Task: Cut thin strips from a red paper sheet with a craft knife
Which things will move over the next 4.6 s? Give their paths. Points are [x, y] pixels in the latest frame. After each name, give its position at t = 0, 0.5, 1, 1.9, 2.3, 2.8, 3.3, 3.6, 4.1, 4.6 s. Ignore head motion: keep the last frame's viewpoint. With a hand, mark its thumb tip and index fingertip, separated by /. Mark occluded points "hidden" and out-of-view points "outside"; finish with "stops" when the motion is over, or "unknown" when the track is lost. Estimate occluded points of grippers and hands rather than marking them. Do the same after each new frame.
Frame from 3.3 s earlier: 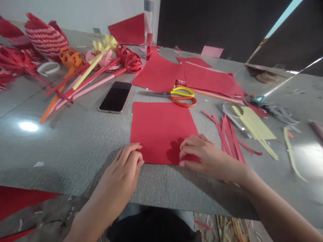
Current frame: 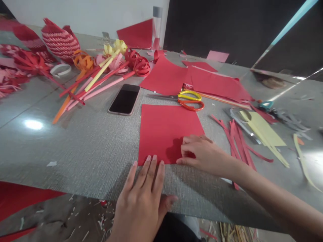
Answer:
red paper sheet: [170, 133] [169, 133] [169, 132] [169, 133] [170, 132] [170, 132] [170, 132] [169, 132] [173, 134] [175, 141]
left hand: [175, 192]/[166, 164] [176, 193]/[165, 163] [184, 199]/[172, 161] [200, 184]/[184, 163] [203, 187]/[187, 162] [201, 184]/[191, 158] [202, 187]/[195, 157] [201, 185]/[195, 158] [204, 183]/[191, 163] [211, 222]/[210, 190]
right hand: [176, 160]/[186, 160] [178, 159]/[186, 160] [185, 160]/[194, 162] [190, 157]/[197, 156] [197, 154]/[204, 157] [200, 155]/[206, 155] [202, 155]/[210, 155] [206, 157]/[214, 151] [228, 158]/[218, 153] [213, 175]/[203, 167]

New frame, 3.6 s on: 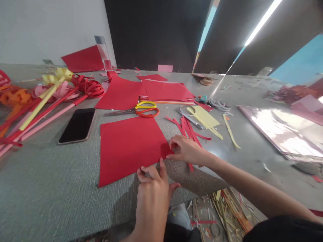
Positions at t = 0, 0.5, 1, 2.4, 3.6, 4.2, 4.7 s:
red paper sheet: [131, 147] [132, 148] [135, 154] [116, 172] [116, 165] [115, 159] [113, 158]
silver craft knife: [193, 120] [193, 120] [193, 120] [193, 120] [188, 117] [181, 174] [172, 186]
left hand: [169, 184]/[160, 162] [167, 181]/[156, 168] [174, 214]/[171, 185] [141, 148]/[145, 133] [155, 156]/[149, 138] [157, 162]/[150, 140] [156, 162]/[149, 138]
right hand: [168, 157]/[172, 150] [180, 152]/[172, 151] [171, 171]/[165, 168] [155, 169]/[145, 161] [192, 121]/[192, 121] [198, 188]/[186, 177] [193, 208]/[180, 192]

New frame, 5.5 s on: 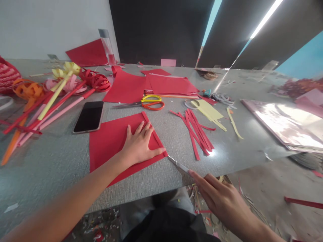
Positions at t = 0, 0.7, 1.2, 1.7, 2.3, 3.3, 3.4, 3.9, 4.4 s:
silver craft knife: [181, 166] [179, 162] [173, 155] [168, 149] [165, 144] [158, 132] [156, 130] [151, 122] [161, 121]
right hand: [203, 185]/[190, 172] [197, 176]/[186, 165] [193, 169]/[180, 159] [184, 161]/[175, 152] [178, 152]/[169, 143] [168, 141]/[162, 132] [166, 138]/[161, 130] [157, 125]/[155, 122] [161, 127]/[164, 116]

